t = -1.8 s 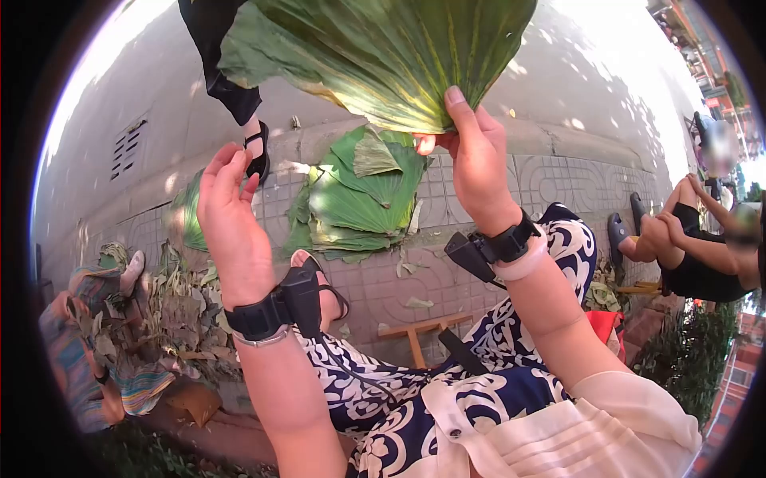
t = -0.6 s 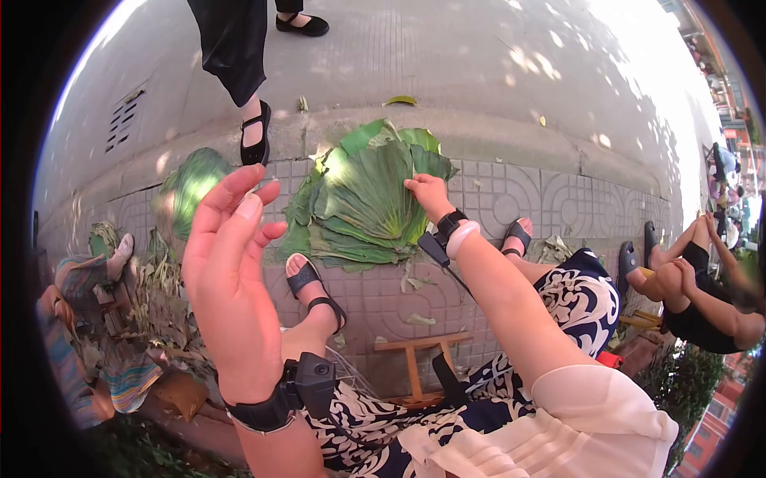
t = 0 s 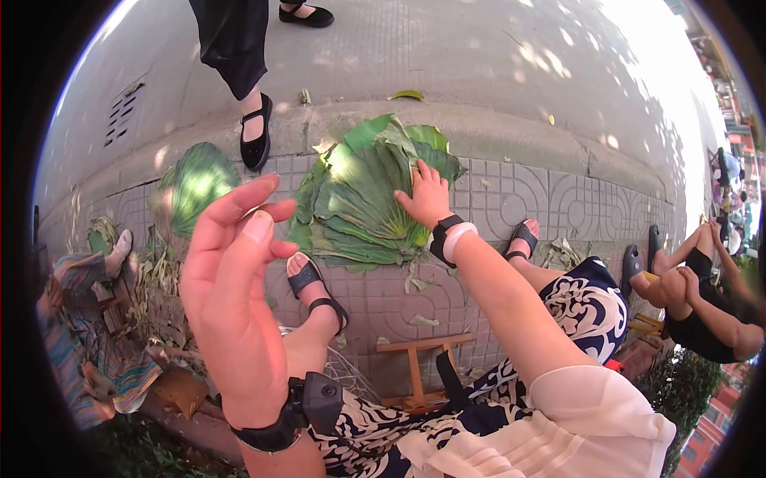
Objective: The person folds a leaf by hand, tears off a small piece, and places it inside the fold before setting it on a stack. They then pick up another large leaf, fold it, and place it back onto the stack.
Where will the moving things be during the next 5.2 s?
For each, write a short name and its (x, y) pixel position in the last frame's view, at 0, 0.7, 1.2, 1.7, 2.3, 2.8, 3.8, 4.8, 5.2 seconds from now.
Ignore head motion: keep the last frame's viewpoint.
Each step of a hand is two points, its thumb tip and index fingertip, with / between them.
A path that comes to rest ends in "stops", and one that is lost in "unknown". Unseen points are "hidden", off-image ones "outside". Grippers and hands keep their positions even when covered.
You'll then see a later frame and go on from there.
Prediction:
fan-shaped folded green lotus leaves: (369, 194) (376, 191) (380, 190) (383, 169) (394, 162) (385, 157) (376, 192) (374, 190) (399, 186)
left hand: (254, 218)/(261, 186) (244, 217)/(259, 187) (230, 226)/(250, 190) (231, 233)/(248, 201) (237, 222)/(255, 189) (236, 224)/(255, 193) unknown
right hand: (399, 193)/(413, 172) (437, 164)/(441, 166) (444, 180)/(444, 187) (424, 183)/(426, 184) (422, 189)/(427, 199) (410, 182)/(415, 186) (408, 216)/(417, 220) (402, 201)/(410, 205) (429, 209)/(436, 214)

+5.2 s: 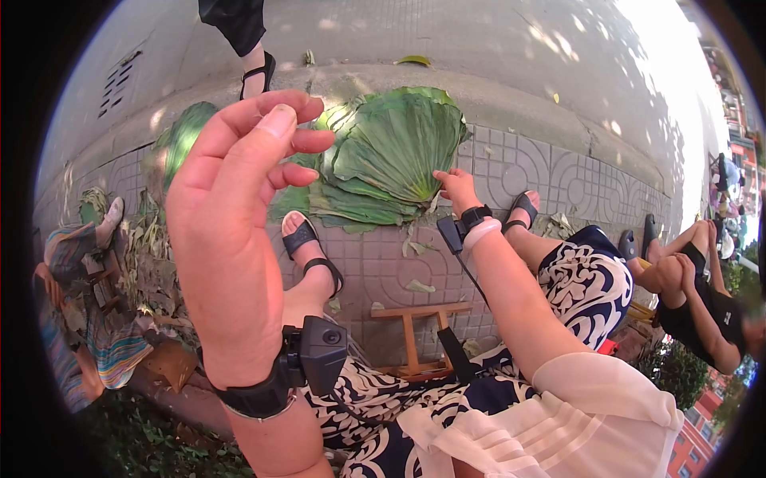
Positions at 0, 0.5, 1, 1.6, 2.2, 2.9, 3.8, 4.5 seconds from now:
fan-shaped folded green lotus leaves: (403, 146) (399, 149) (401, 144) (401, 130) (399, 155) (379, 99) (373, 173) (391, 117)
left hand: (271, 108)/(296, 98) (277, 106)/(301, 97) (259, 113)/(289, 99) (255, 115)/(286, 102) unknown
right hand: (433, 170)/(439, 176) (423, 185)/(427, 186) (425, 183)/(434, 181) (415, 168)/(418, 163) (415, 196)/(420, 199) (398, 159)/(395, 157) (390, 209)/(398, 212) (398, 168)/(397, 169)

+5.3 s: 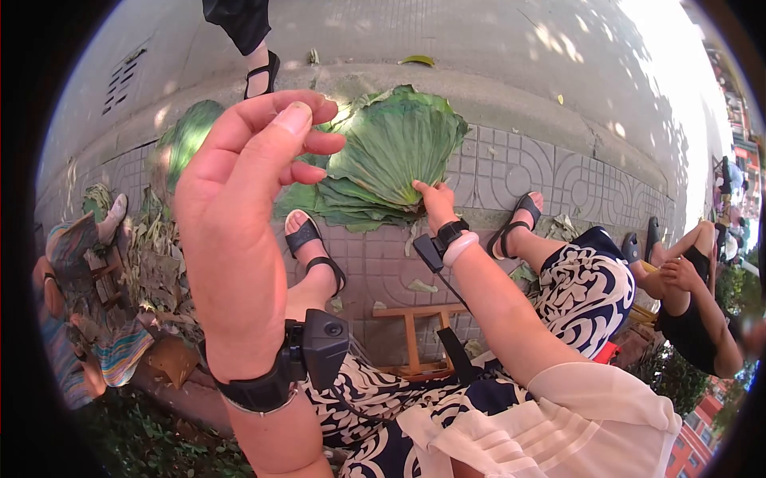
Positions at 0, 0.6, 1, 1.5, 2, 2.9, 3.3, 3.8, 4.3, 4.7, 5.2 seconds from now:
fan-shaped folded green lotus leaves: (397, 147) (385, 93) (396, 168) (397, 164) (392, 165) (391, 129) (386, 108) (390, 154) stops
left hand: (289, 108)/(311, 100) (271, 114)/(301, 102) (268, 117)/(298, 105) (285, 113)/(312, 102) (278, 113)/(306, 104) (277, 113)/(302, 105) (267, 117)/(293, 106) (292, 111)/(316, 104) (503, 278)/(481, 262) (488, 264)/(460, 246) unknown
right hand: (415, 181)/(420, 182) (403, 139)/(398, 138) (418, 201)/(424, 203) (422, 197)/(431, 199) (418, 200)/(425, 204) (395, 161)/(395, 160) (402, 151)/(397, 148) (424, 213)/(422, 222) (405, 248)/(407, 255) (399, 251)/(403, 255) (398, 251)/(398, 257)

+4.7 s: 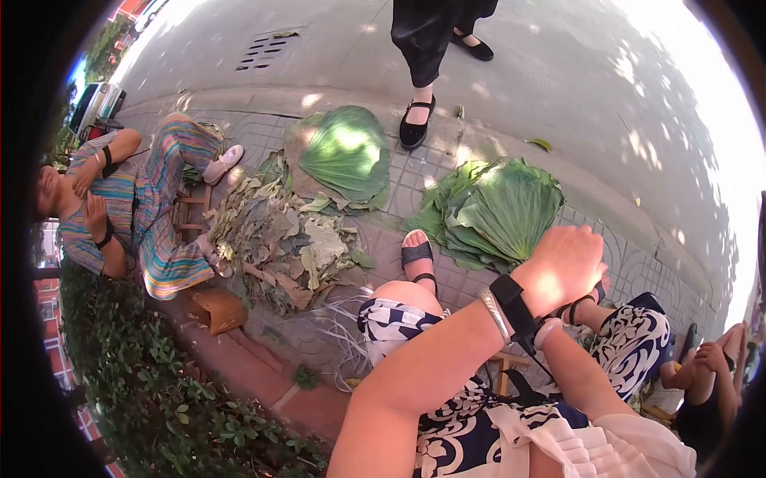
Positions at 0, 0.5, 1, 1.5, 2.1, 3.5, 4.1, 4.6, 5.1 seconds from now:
large green lotus leaf: (345, 153) (345, 153) (345, 153) (347, 147) (351, 148) (468, 193) (633, 247) (599, 248) (599, 241)
left hand: (599, 267)/(584, 257) (372, 93)/(392, 104) (377, 210)/(371, 203) (384, 196)/(374, 196) (390, 203)/(382, 196) (482, 106)/(485, 115) (661, 212)/(655, 187) (627, 220)/(622, 205) (635, 220)/(623, 212)
right hand: (500, 286)/(501, 291) (523, 272)/(517, 278) (554, 269)/(547, 277) (551, 277)/(548, 281) (546, 290)/(547, 292) (608, 275)/(608, 263) (656, 222)/(651, 213) (636, 222)/(636, 221) (635, 220)/(635, 219)

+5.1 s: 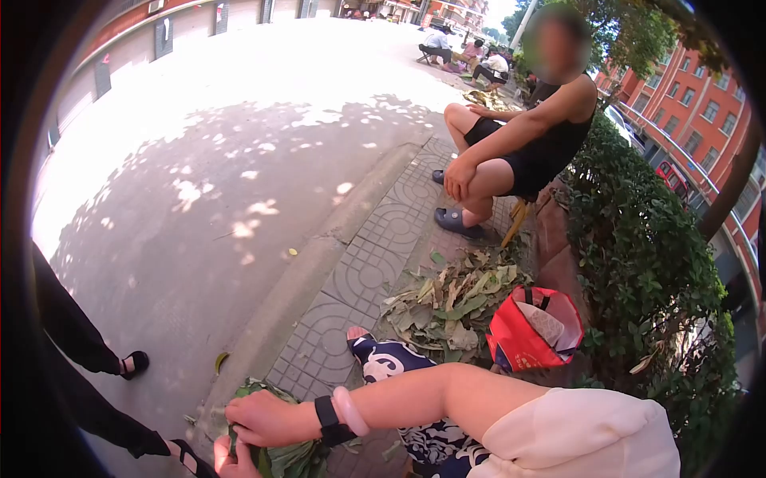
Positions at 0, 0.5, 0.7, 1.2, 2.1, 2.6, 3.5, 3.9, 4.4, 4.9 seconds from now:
large green lotus leaf: (266, 456) (277, 460) (283, 465) (265, 455) (250, 444) (225, 451) (233, 470) (234, 465) (251, 464) (253, 460)
small torn leaf piece: hidden hidden hidden hidden hidden (240, 382) (243, 433) (248, 435) (253, 437) (259, 440)
left hand: (239, 435)/(237, 434) (238, 444)/(236, 442) (241, 446)/(238, 443) (241, 444)/(237, 439) (246, 446)/(242, 442) (220, 459)/(216, 455) (216, 467)/(215, 463) (219, 468)/(217, 463) (239, 459)/(237, 456) (240, 457)/(239, 457)
right hand: (241, 430)/(241, 421) (239, 440)/(242, 431) (241, 440)/(244, 432) (233, 428)/(240, 426) (223, 402)/(227, 409) (223, 365)/(225, 374) (236, 453)/(232, 442) (227, 442)/(232, 443) (232, 450)/(236, 447) (234, 441)/(238, 445)

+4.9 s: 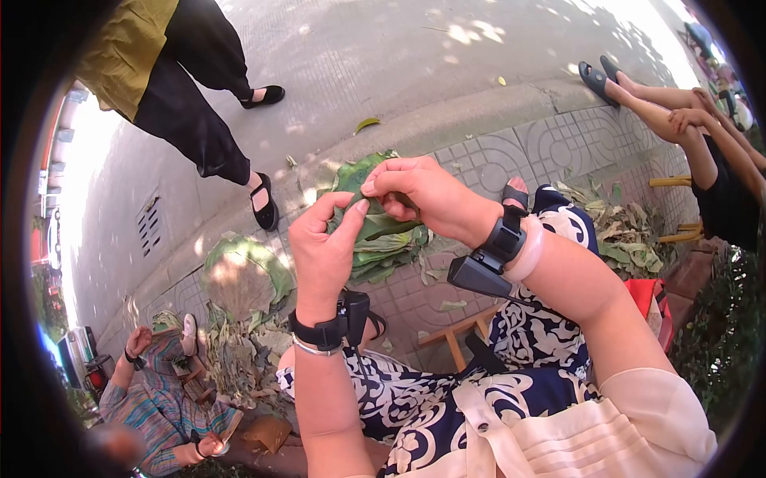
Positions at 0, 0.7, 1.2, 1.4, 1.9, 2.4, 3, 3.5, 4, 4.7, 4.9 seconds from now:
large green lotus leaf: (373, 217) (355, 215) (358, 220) (362, 226) (347, 208) (350, 244) (338, 248) (350, 249) (346, 254) (368, 263) (369, 265)
small torn leaf piece: (405, 200) (414, 184) (400, 190) (400, 197) (383, 190) (376, 215) (375, 213) (373, 216) (370, 214) (374, 212) (378, 206)
left hand: (361, 205)/(357, 205) (333, 198)/(330, 199) (342, 214)/(338, 197) (346, 220)/(337, 186) (344, 212)/(340, 201) (353, 216)/(350, 221) (331, 203)/(335, 211) (339, 211)/(337, 215) (334, 201)/(334, 208) (330, 197)/(334, 203) (336, 205)/(339, 211)
right hand: (372, 184)/(370, 191) (388, 157)/(388, 166) (374, 166)/(362, 169) (364, 183)/(356, 182) (360, 209)/(363, 202) (355, 235)/(372, 220) (351, 235)/(360, 222) (352, 235)/(362, 227) (347, 234)/(358, 219) (348, 226)/(364, 218) (349, 220)/(365, 213)

